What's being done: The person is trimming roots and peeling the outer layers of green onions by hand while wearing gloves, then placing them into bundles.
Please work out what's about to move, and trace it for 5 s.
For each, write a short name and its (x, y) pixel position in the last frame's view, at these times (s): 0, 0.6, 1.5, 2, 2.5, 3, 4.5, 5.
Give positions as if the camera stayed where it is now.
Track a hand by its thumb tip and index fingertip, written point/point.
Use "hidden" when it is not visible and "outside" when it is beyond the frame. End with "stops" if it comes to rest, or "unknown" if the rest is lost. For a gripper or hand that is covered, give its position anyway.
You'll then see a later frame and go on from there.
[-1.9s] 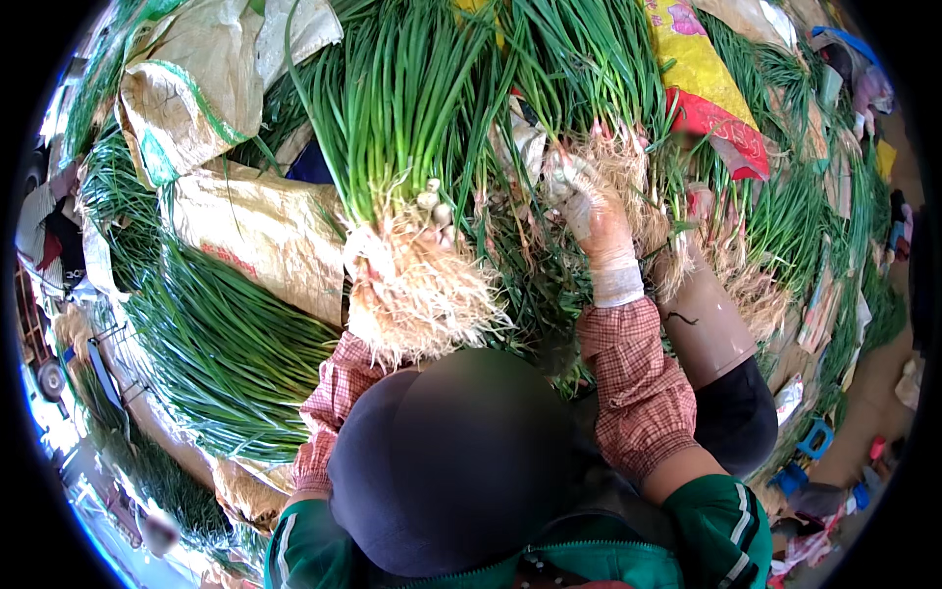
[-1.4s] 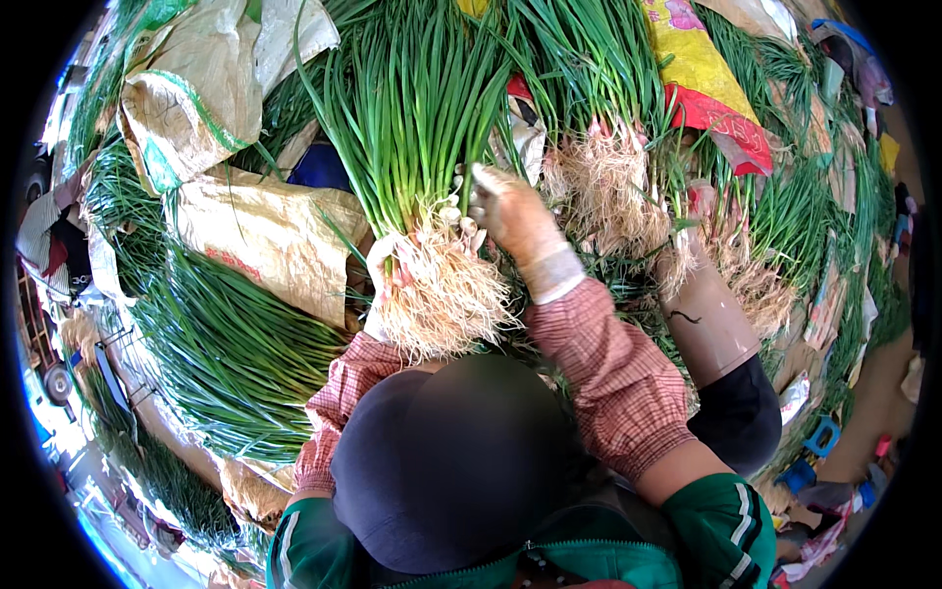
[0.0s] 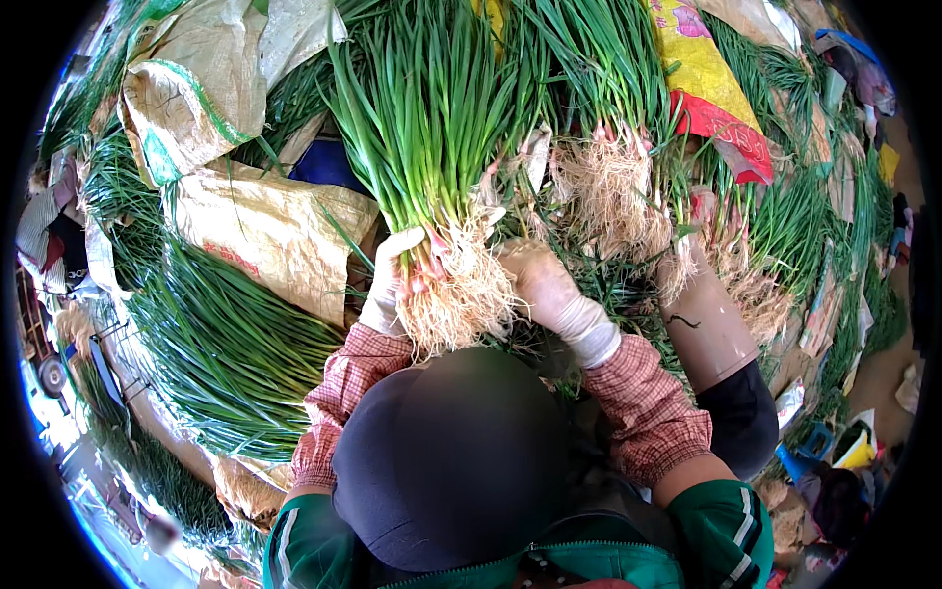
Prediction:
large bundle of green onions: (434, 184) (427, 188) (422, 176) (394, 168) (426, 182) (428, 180) (398, 176) (411, 171)
left hand: (412, 225)/(442, 213) (418, 232)/(436, 246) (386, 225)/(437, 201) (357, 211)/(410, 183) (405, 232)/(444, 207) (398, 238)/(444, 204) (365, 218)/(405, 186) (382, 221)/(423, 189)
right hand: (520, 257)/(496, 244) (521, 168)/(518, 170) (487, 192)/(480, 186) (554, 145)/(558, 150) (506, 214)/(498, 227) (520, 191)/(515, 198) (530, 220)/(527, 221) (563, 210)/(545, 210)

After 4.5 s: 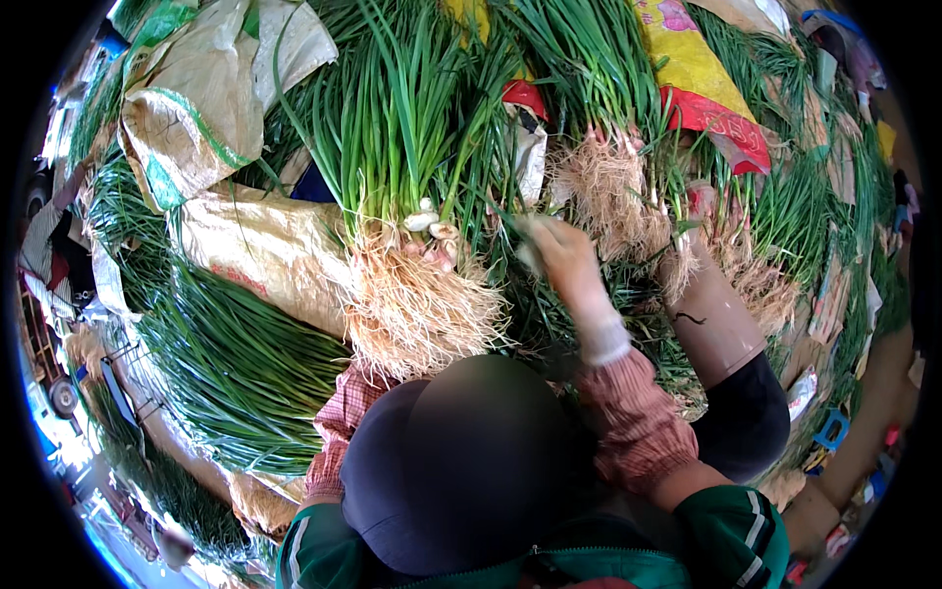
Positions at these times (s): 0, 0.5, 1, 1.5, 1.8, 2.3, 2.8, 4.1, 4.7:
large bundle of green onions: (395, 191) (407, 186) (408, 190) (439, 196) (440, 198) (444, 194) (442, 160) (386, 4) outside
left hand: (364, 234)/(402, 201) (382, 236)/(420, 202) (380, 228)/(419, 187) (426, 247)/(449, 250) (430, 250)/(452, 247) (415, 241)/(453, 232) (413, 217)/(453, 181) unknown
right hand: (528, 227)/(526, 227) (559, 215)/(541, 216) (487, 153)/(477, 153) (506, 218)/(500, 216) (501, 211)/(498, 218) (577, 244)/(582, 226) (434, 307)/(444, 195) (509, 161)/(535, 138) (611, 261)/(664, 102)

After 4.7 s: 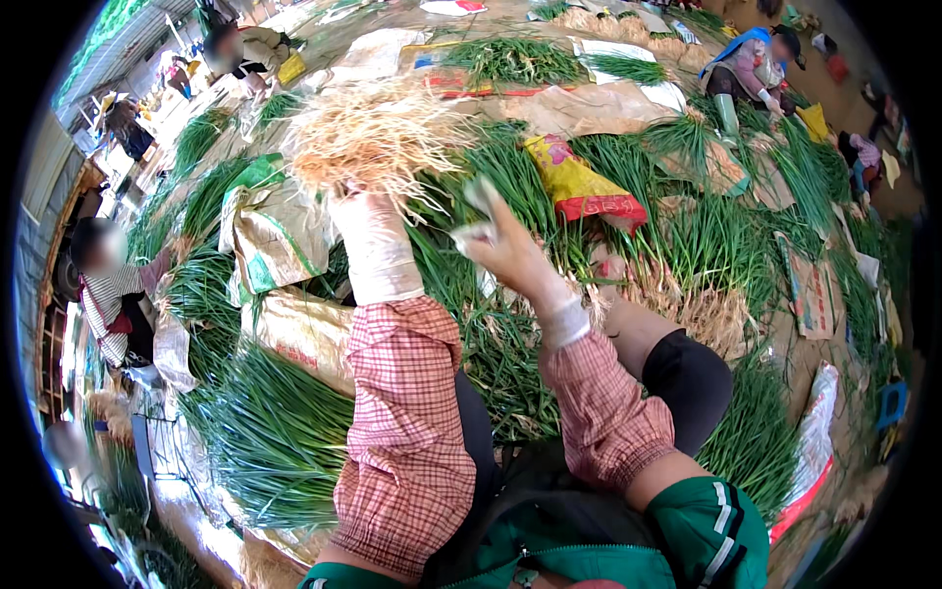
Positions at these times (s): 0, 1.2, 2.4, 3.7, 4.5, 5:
large bundle of green onions: (419, 177) (352, 201) (331, 207) (349, 206) (332, 211) (342, 205)
left hand: (353, 165)/(346, 149) (287, 182)/(301, 162) (267, 200)/(280, 180) (261, 189)/(282, 160) (268, 210)/(287, 181) (271, 222)/(291, 193)
right hand: (460, 246)/(472, 196) (498, 334)/(497, 305) (406, 208)/(408, 198) (388, 179)/(394, 178) (458, 296)/(452, 292) (393, 227)/(402, 243)

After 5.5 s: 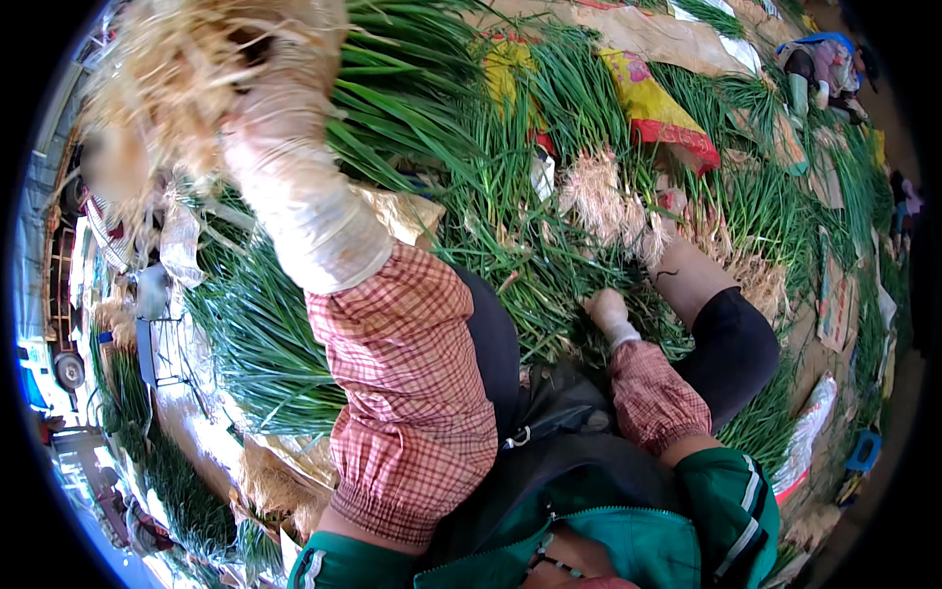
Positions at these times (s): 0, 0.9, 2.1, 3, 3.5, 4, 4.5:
large bundle of green onions: (331, 81) (272, 386) (343, 358) (317, 365) (308, 334) stops
left hand: (273, 95)/(306, 58) (272, 425)/(282, 389) (364, 385)/(343, 406) (314, 385)/(295, 369) (323, 337)/(303, 319) (362, 259)/(363, 230) (568, 174)/(577, 178)
right hand: (575, 293)/(592, 296) (292, 276)/(299, 262) (371, 364)/(361, 329) (361, 378)/(362, 362) (300, 338)/(281, 296) (643, 188)/(634, 182) (599, 170)/(599, 170)

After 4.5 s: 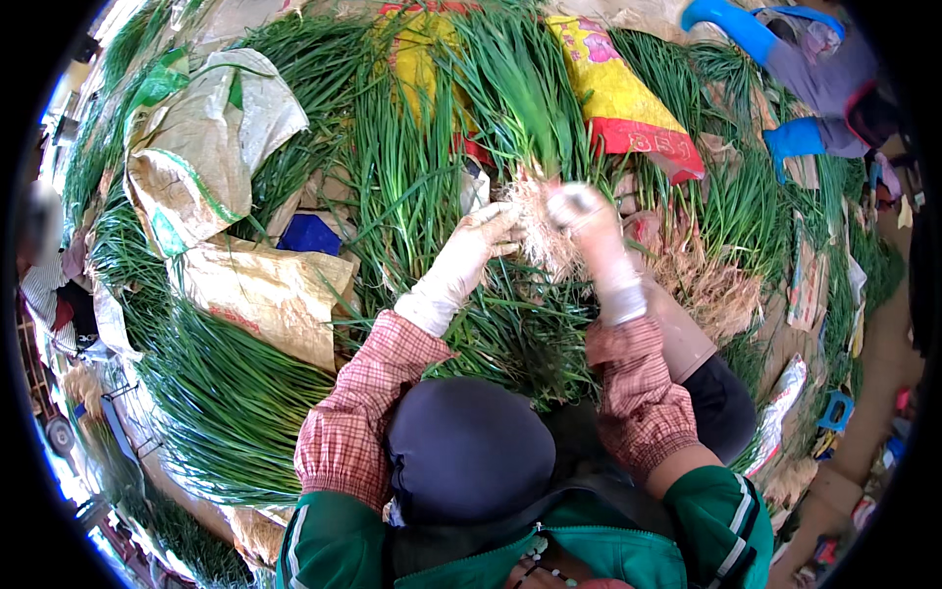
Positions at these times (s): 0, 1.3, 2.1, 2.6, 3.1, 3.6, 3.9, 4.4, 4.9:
small bunch of green onions: (542, 140) (441, 211) (394, 215) (426, 221) (420, 226) (412, 218) (409, 224) (444, 225) (382, 217)
left hand: (510, 217)/(522, 217) (442, 247)/(448, 254) (429, 238)/(440, 221) (457, 245)/(460, 242) (446, 250)/(445, 250) (427, 247)/(434, 246) (429, 239)/(448, 234) (473, 257)/(474, 256) (395, 242)/(402, 234)
right hand: (551, 205)/(550, 198) (488, 239)/(479, 240) (494, 199)/(495, 191) (464, 249)/(475, 254) (477, 289)/(478, 283) (469, 252)/(459, 254) (525, 189)/(526, 193) (477, 235)/(477, 239) (493, 189)/(504, 184)

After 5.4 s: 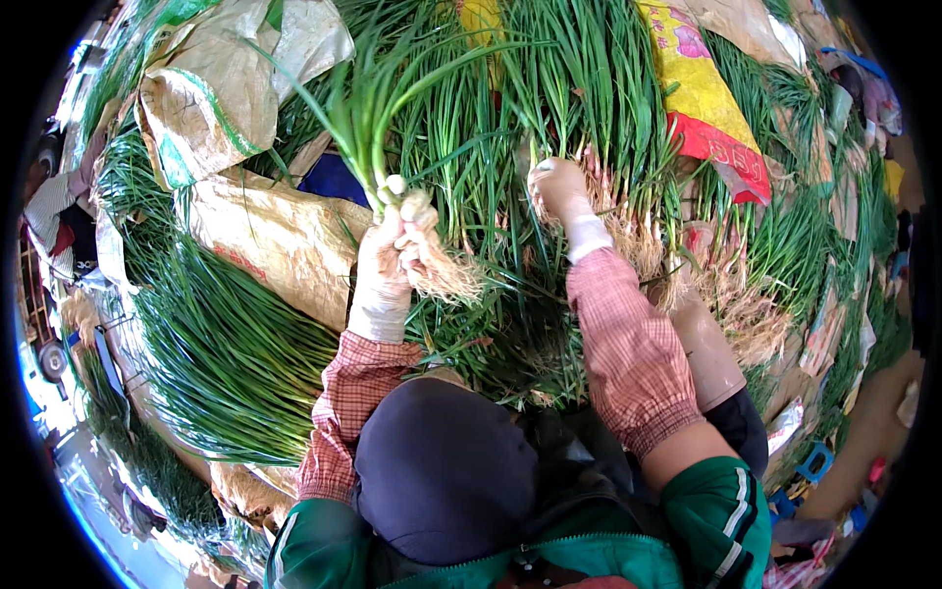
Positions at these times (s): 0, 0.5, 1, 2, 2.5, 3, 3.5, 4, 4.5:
small bunch of green onions: (377, 174) (378, 180) (400, 169) (435, 178) (457, 176) (493, 179) (455, 172) (497, 181) (477, 174)
left hand: (391, 212)/(402, 178) (388, 223)/(396, 191) (421, 189)/(431, 169) (459, 202)/(476, 188) (499, 213)/(510, 193) (523, 218)/(526, 215) (481, 194)/(483, 193) (520, 221)/(516, 210) (495, 202)/(507, 184)
right hand: (541, 169)/(537, 174) (530, 203)/(533, 202) (509, 208)/(499, 180) (608, 178)/(614, 175) (586, 182)/(598, 185) (543, 209)/(551, 185) (558, 208)/(564, 205) (541, 192)/(526, 194) (556, 179)/(565, 184)

